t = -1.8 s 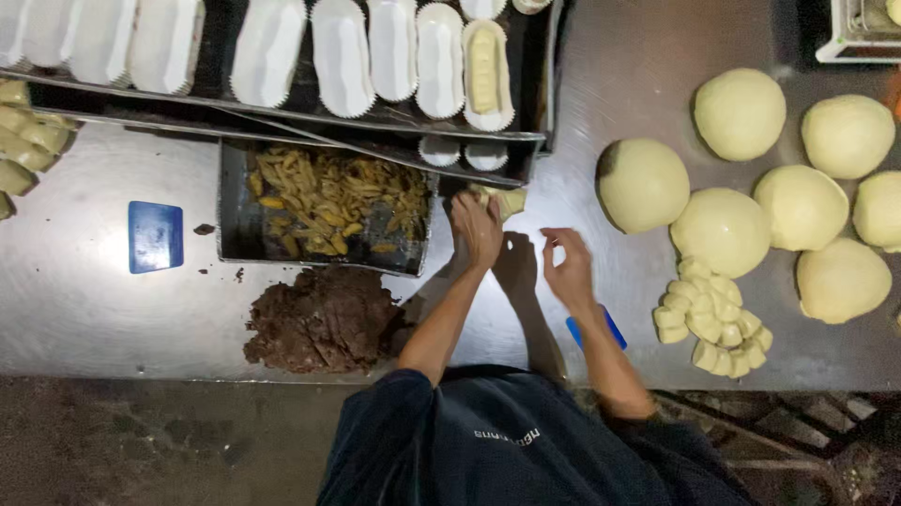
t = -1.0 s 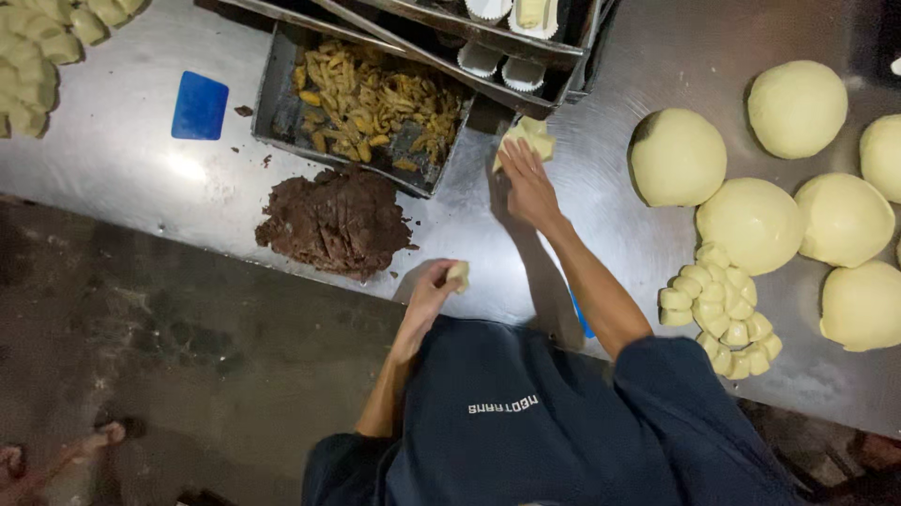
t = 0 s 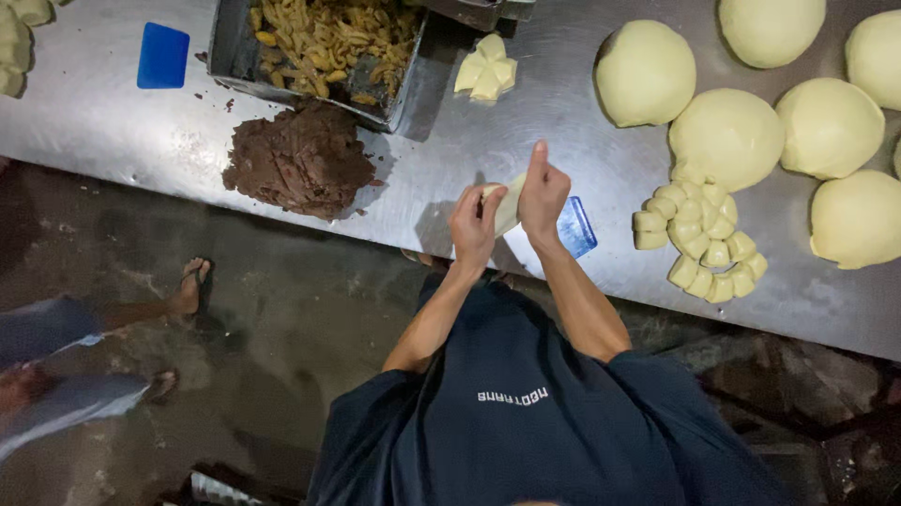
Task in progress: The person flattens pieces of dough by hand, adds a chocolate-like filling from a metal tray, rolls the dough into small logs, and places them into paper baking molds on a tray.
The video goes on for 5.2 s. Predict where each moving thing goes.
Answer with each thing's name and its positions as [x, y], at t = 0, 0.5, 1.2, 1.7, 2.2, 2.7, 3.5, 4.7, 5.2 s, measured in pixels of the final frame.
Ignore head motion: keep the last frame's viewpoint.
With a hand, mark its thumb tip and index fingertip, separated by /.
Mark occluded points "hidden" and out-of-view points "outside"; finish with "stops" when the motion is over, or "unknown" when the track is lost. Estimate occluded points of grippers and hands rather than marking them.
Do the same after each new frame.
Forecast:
small dough piece: [505, 204] [464, 188] [465, 176] [468, 165] [470, 182] [466, 169] [482, 170] [482, 179] [478, 167]
left hand: [496, 190]/[494, 187] [427, 165]/[435, 167] [456, 179]/[455, 161] [470, 210]/[464, 181] [473, 243]/[470, 211] [462, 201]/[468, 193] [456, 240]/[459, 218] [455, 209]/[453, 185] [471, 182]/[468, 161]
right hand: [536, 152]/[527, 192] [485, 151]/[474, 172] [463, 238]/[461, 215] [475, 199]/[476, 170] [495, 231]/[490, 205] [480, 194]/[477, 187] [480, 218]/[456, 198] [481, 169]/[470, 160] [497, 171]/[477, 156]

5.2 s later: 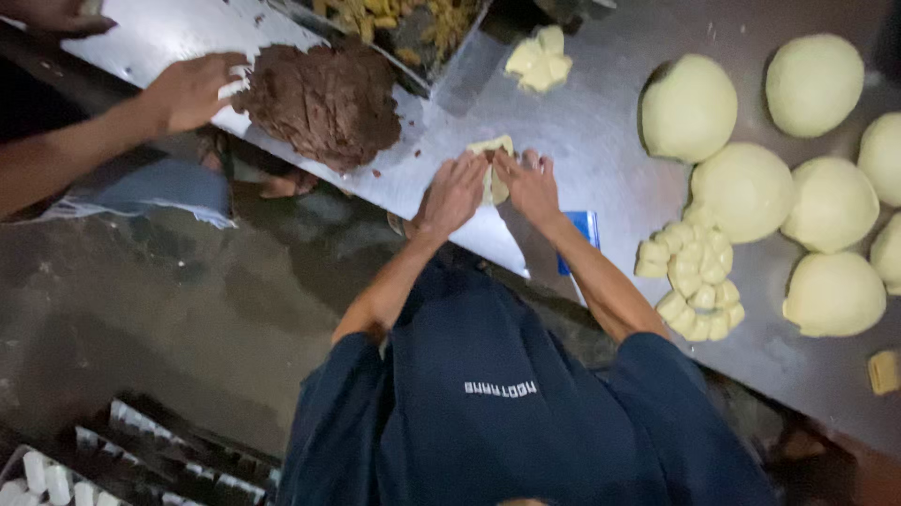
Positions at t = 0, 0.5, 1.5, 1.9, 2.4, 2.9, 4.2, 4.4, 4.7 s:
small dough piece: [491, 167] [487, 163] [488, 173] [495, 180] [493, 180] [493, 180] [484, 185] stops
left hand: [482, 183]/[484, 160] [478, 186]/[484, 175] [464, 238]/[472, 209] [443, 229]/[451, 206] [423, 210]/[435, 187] [427, 215]/[438, 190] [474, 173]/[471, 164] [479, 165]/[477, 157] [472, 178]/[465, 172]
right hand: [511, 178]/[495, 157] [493, 210]/[496, 185] [517, 248]/[512, 210] [508, 200]/[507, 188] [422, 13]/outside outside [498, 168]/[492, 157] [500, 182]/[493, 170] [500, 182]/[490, 171]

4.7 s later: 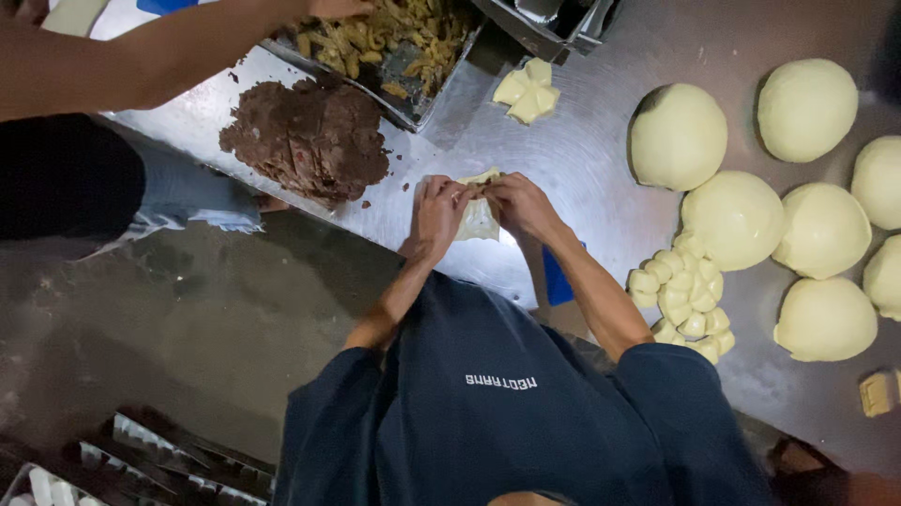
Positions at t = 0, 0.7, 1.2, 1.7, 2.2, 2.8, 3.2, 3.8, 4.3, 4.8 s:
small dough piece: [479, 208] [474, 215] [480, 194] [478, 199] [477, 210] [481, 216] [481, 219] [486, 225] [490, 229] [494, 233]
left hand: [468, 196]/[461, 190] [471, 188]/[470, 176] [467, 226]/[475, 203] [469, 224]/[480, 207] [471, 232]/[479, 217] [474, 239]/[479, 229] [471, 241]/[479, 229] [474, 230]/[476, 220] [478, 226]/[483, 200] [507, 242]/[506, 215]
right hand: [496, 200]/[486, 189] [481, 189]/[478, 178] [486, 224]/[482, 202] [489, 217]/[487, 206] [485, 233]/[486, 224] [488, 240]/[489, 233] [486, 243]/[487, 235] [508, 224]/[508, 218] [484, 209]/[496, 181] [538, 260]/[588, 243]

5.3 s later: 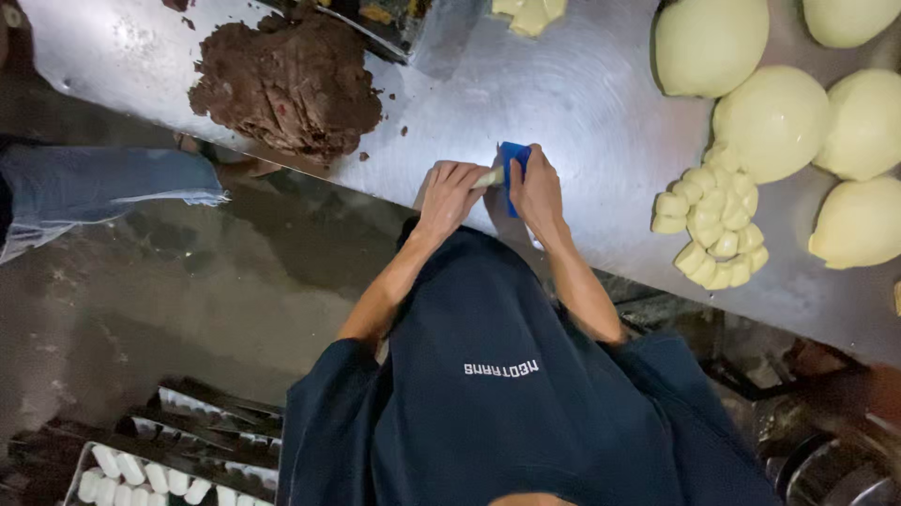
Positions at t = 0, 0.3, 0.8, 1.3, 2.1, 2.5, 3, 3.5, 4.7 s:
small dough piece: [483, 177] [482, 185] [475, 185] [485, 182] outside outside outside stops
blue plastic dough scraper: [514, 177] [514, 180] [494, 179] [530, 173] [564, 183] [564, 183] [564, 183] [618, 144] [687, 144]
small dough piece: hidden hidden hidden hidden hidden hidden hidden outside [508, 103]
left hand: [482, 193]/[486, 170] [479, 196]/[482, 175] [463, 200]/[467, 178] [468, 201]/[463, 173] [477, 110]/[462, 57] [349, 71]/[345, 51] [446, 102]/[445, 80] outside [504, 100]/[504, 90]
right hand: [516, 161]/[526, 160] [515, 165]/[525, 164] [493, 167]/[502, 162] [534, 155]/[540, 150] outside outside outside [591, 174]/[606, 151] [544, 71]/[515, 82]

